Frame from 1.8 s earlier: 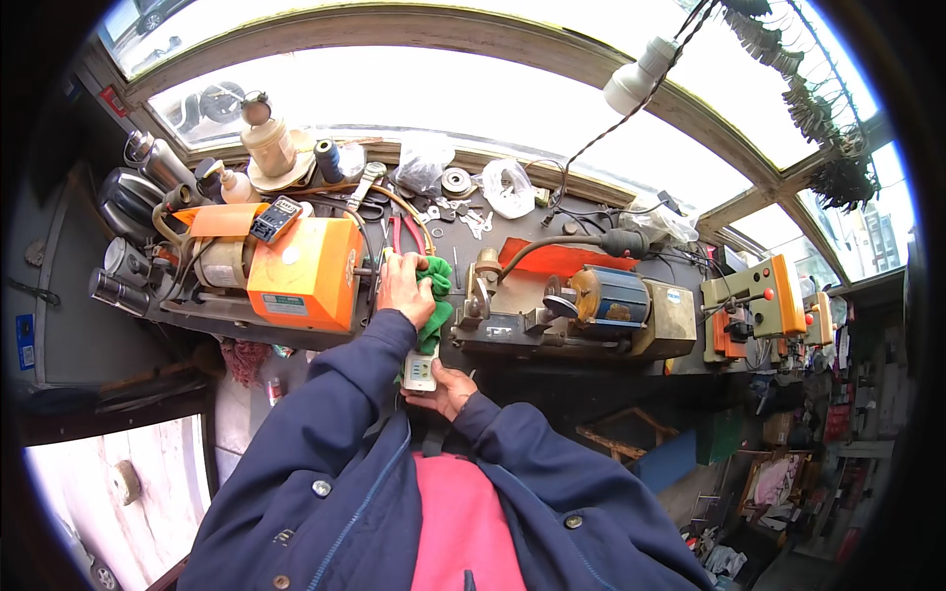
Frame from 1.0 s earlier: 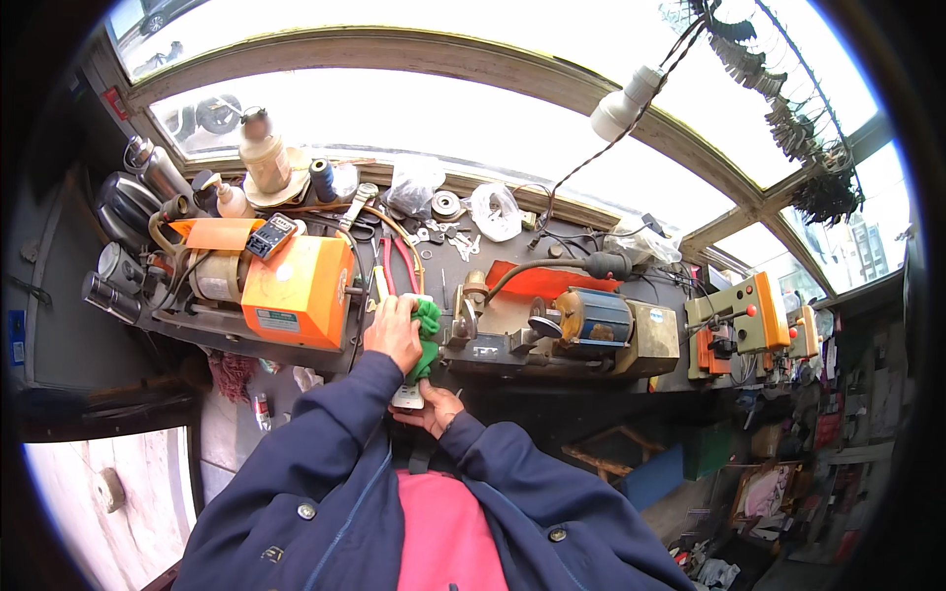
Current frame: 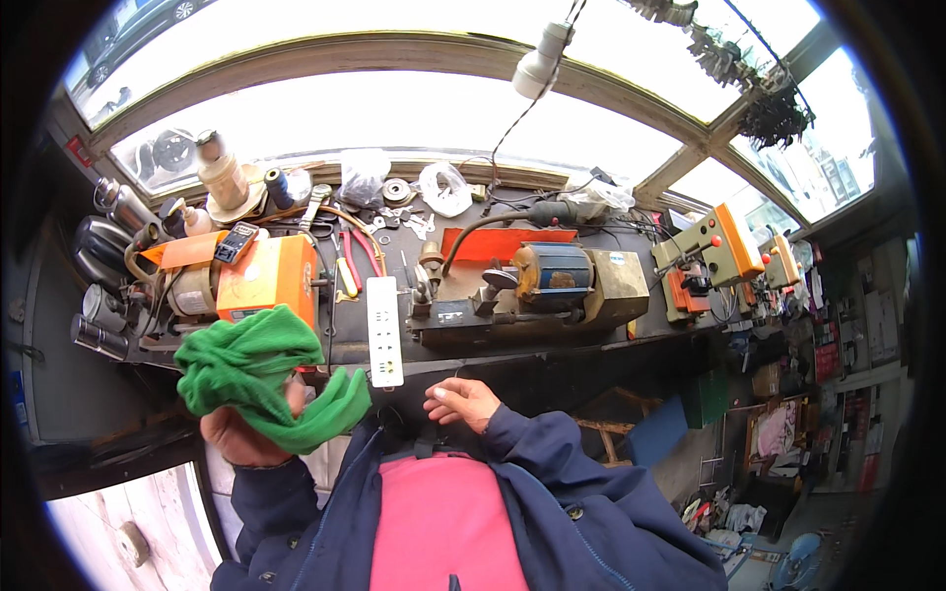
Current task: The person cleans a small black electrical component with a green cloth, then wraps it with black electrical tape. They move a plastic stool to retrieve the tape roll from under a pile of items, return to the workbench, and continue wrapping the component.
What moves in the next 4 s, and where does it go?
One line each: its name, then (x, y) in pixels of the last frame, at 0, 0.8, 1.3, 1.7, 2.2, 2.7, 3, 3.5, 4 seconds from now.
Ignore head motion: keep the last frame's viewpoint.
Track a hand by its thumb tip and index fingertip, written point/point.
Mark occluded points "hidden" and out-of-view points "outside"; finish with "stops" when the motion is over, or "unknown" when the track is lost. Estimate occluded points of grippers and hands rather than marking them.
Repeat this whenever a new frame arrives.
green cloth: (259, 372) (288, 339) (361, 124) (412, 139) (502, 111) (615, 128) (606, 180) (593, 201) (591, 174)
black power plug with cord: hidden (578, 185) (578, 185) (498, 191) (563, 161) (626, 167) hidden hidden hidden
left hand: (212, 396)/(225, 328) (200, 350)/(195, 290) (301, 81)/(314, 48) (372, 97)/(395, 90) (497, 99)/(480, 99) (616, 141)/(610, 145) (609, 185)/(609, 175) (584, 170)/(579, 175) (599, 170)/(592, 159)
right hand: (435, 386)/(427, 393) (621, 213)/(611, 217) (524, 182)/(515, 184) (489, 215)/(491, 209) (559, 187)/(554, 195) (602, 193)/(589, 201) (607, 200)/(595, 199) (598, 204)/(591, 202) (601, 182)/(591, 194)

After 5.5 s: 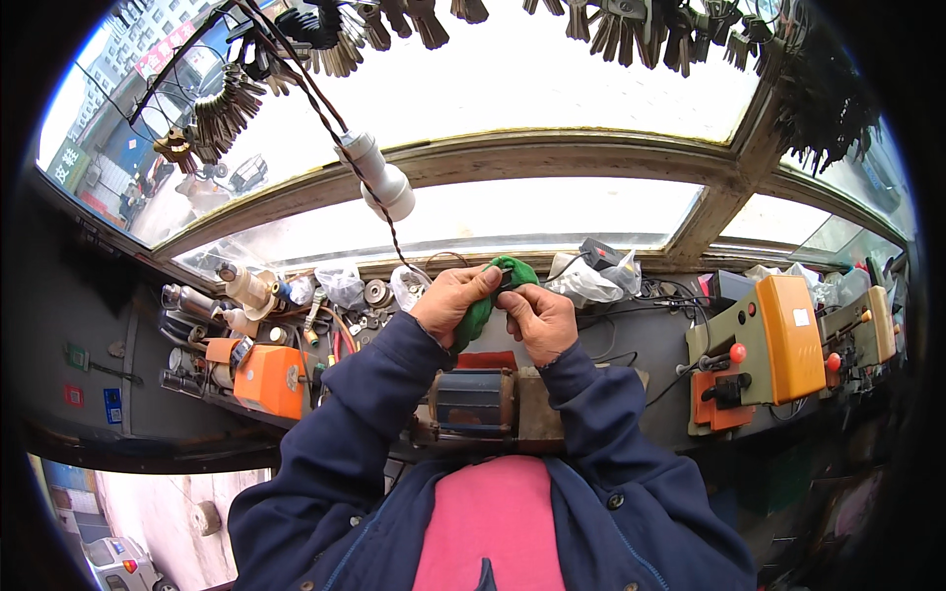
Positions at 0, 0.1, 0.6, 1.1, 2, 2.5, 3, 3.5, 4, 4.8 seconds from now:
green cloth: (488, 293) (489, 291) (457, 266) (489, 281) (451, 270) (470, 287) (468, 272) (499, 286) (503, 295) (504, 284)
black power plug with cord: (504, 281) (507, 278) (495, 287) (488, 293) (477, 305) (476, 310) (501, 255) (526, 282) hidden hidden
left hand: (493, 270)/(511, 280) (494, 270)/(507, 276) (453, 251)/(474, 245) (479, 283)/(480, 268) (438, 250)/(435, 235) (465, 271)/(466, 264) (465, 264)/(462, 241) (504, 297)/(499, 276) (510, 290)/(506, 265) (497, 295)/(502, 269)
right hand: (502, 296)/(502, 308) (500, 296)/(502, 307) (498, 304)/(510, 298) (482, 319)/(494, 317) (482, 320)/(497, 316) (489, 318)/(481, 310) (517, 294)/(492, 280) (540, 270)/(527, 284) (523, 284)/(523, 274) (534, 281)/(522, 278)

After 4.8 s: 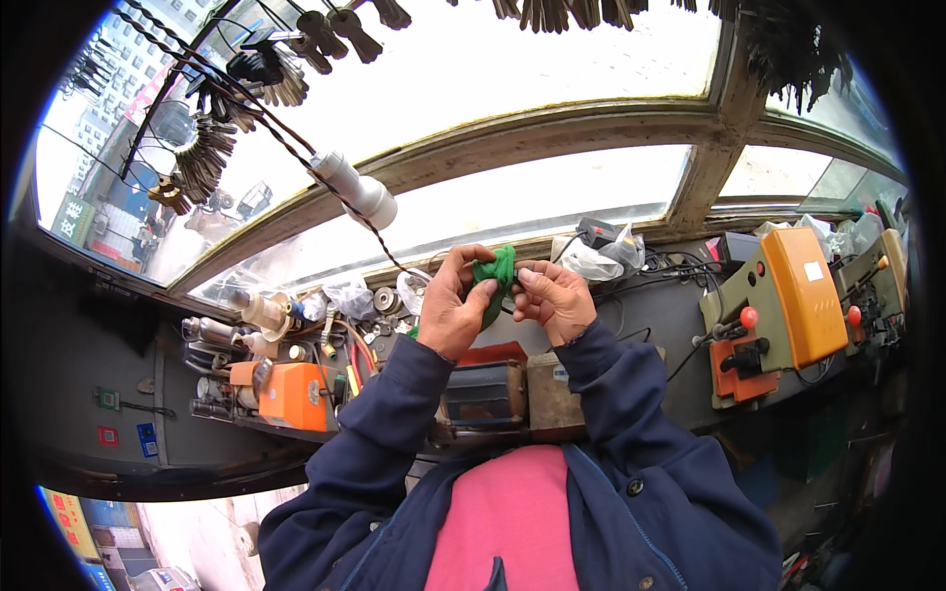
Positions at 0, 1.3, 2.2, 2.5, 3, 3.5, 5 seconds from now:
green cloth: (497, 276) (465, 276) (236, 384) (225, 412) (243, 387) (260, 376) (484, 296)
black plug with taped cord: hidden hidden (461, 303) (461, 303) (461, 303) (467, 305) (497, 300)
left hand: (491, 288)/(493, 262) (454, 274)/(441, 252) (207, 434)/(179, 390) (203, 449)/(163, 410) (227, 410)/(190, 380) (225, 393)/(218, 359) (485, 275)/(491, 272)
right hand: (527, 270)/(515, 267) (553, 265)/(545, 254) (494, 284)/(492, 283) (497, 325)/(493, 309) (509, 310)/(509, 301) (494, 305)/(490, 287) (498, 311)/(501, 296)

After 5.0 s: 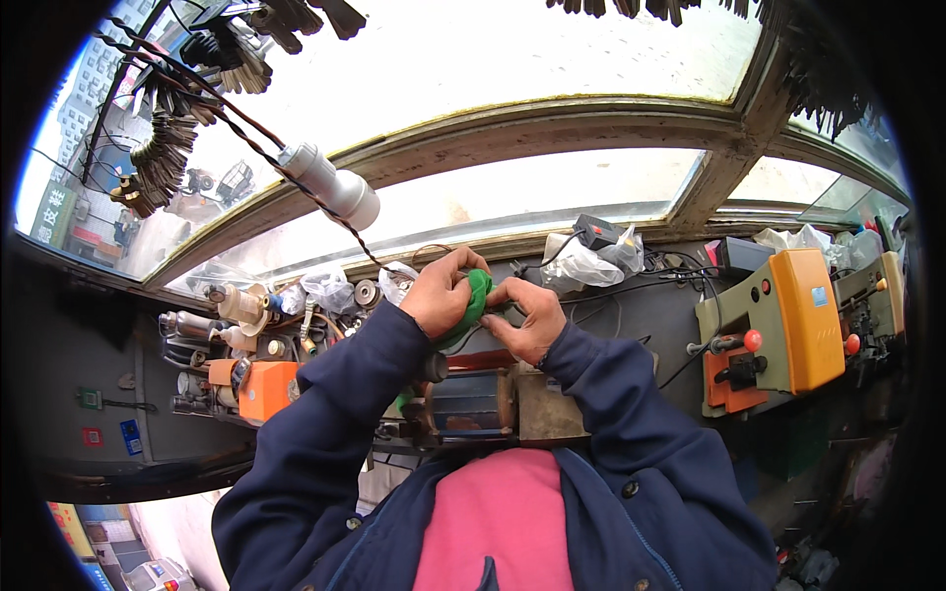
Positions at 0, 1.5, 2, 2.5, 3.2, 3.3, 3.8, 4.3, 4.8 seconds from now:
green cloth: (473, 298) (454, 318) (441, 282) (472, 291) (460, 308) (455, 306) (483, 278) (460, 295) (473, 293)
black plug with taped cord: (489, 309) hidden (478, 288) hidden hidden hidden hidden hidden hidden
left hand: (475, 276)/(481, 272) (458, 299)/(467, 272) (444, 258)/(447, 244) (470, 284)/(475, 260) (473, 285)/(471, 266) (464, 279)/(460, 263) (478, 289)/(489, 264) (460, 271)/(458, 253) (470, 296)/(486, 268)
right hand: (489, 317)/(492, 300) (480, 329)/(478, 321) (488, 300)/(495, 291) (479, 301)/(486, 298) (476, 309)/(485, 300) (473, 314)/(482, 305) (488, 286)/(485, 293) (475, 300)/(476, 307) (488, 288)/(487, 295)

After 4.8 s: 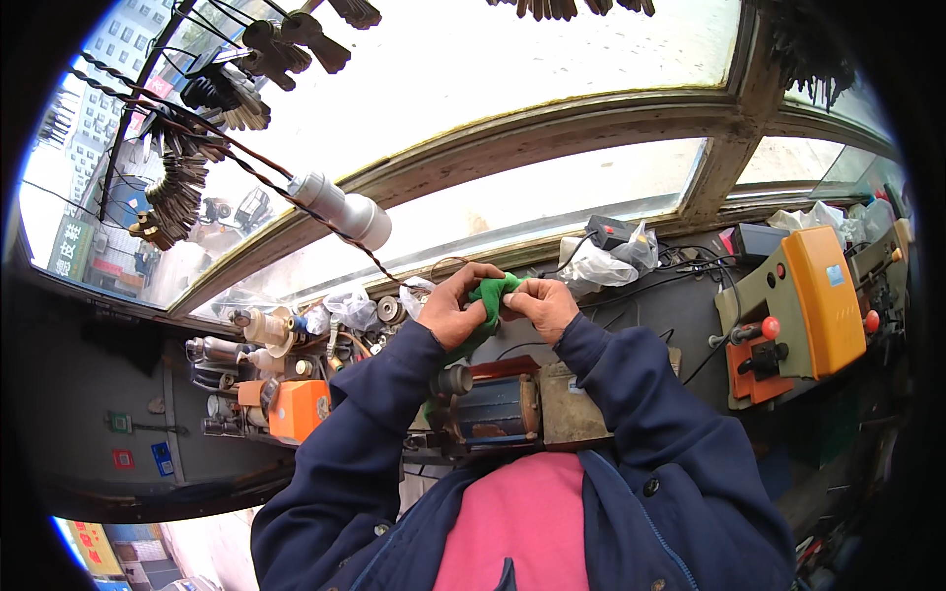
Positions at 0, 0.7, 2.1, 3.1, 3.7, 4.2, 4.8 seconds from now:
green cloth: (491, 303) (495, 300) (484, 311) (480, 319) (461, 324) (473, 315) (475, 315)
left hand: (487, 306)/(501, 277) (491, 309)/(501, 290) (482, 301)/(491, 283) (476, 298)/(480, 284) (453, 298)/(477, 287) (490, 326)/(490, 299) (491, 328)/(490, 302)
right hand: (505, 296)/(506, 303) (503, 304)/(508, 310) (505, 293)/(493, 307) (504, 329)/(490, 324) (514, 327)/(498, 321) (517, 329)/(502, 313) (528, 327)/(528, 320)

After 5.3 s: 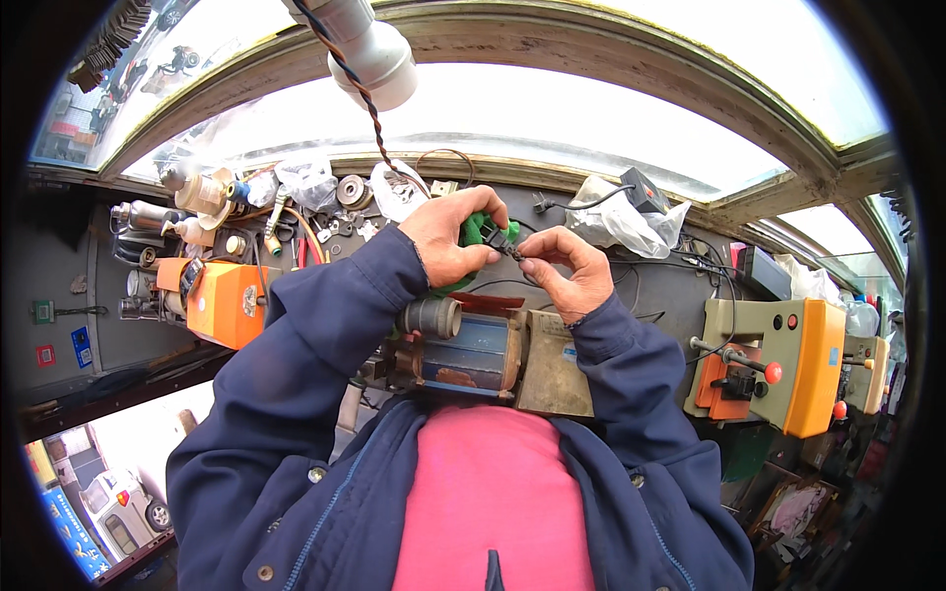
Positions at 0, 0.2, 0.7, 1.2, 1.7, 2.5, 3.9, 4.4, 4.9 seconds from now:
left hand: (492, 256)/(498, 222) (494, 258)/(496, 224) (497, 261)/(497, 226) (498, 263)/(499, 230) (499, 262)/(494, 233) (500, 256)/(506, 235) (503, 260)/(504, 244) stops
right hand: (525, 266)/(527, 252) (532, 263)/(533, 253) (542, 252)/(543, 247) (542, 246)/(543, 242) (549, 240)/(547, 239) (533, 260)/(531, 241) (533, 266)/(530, 256) stops

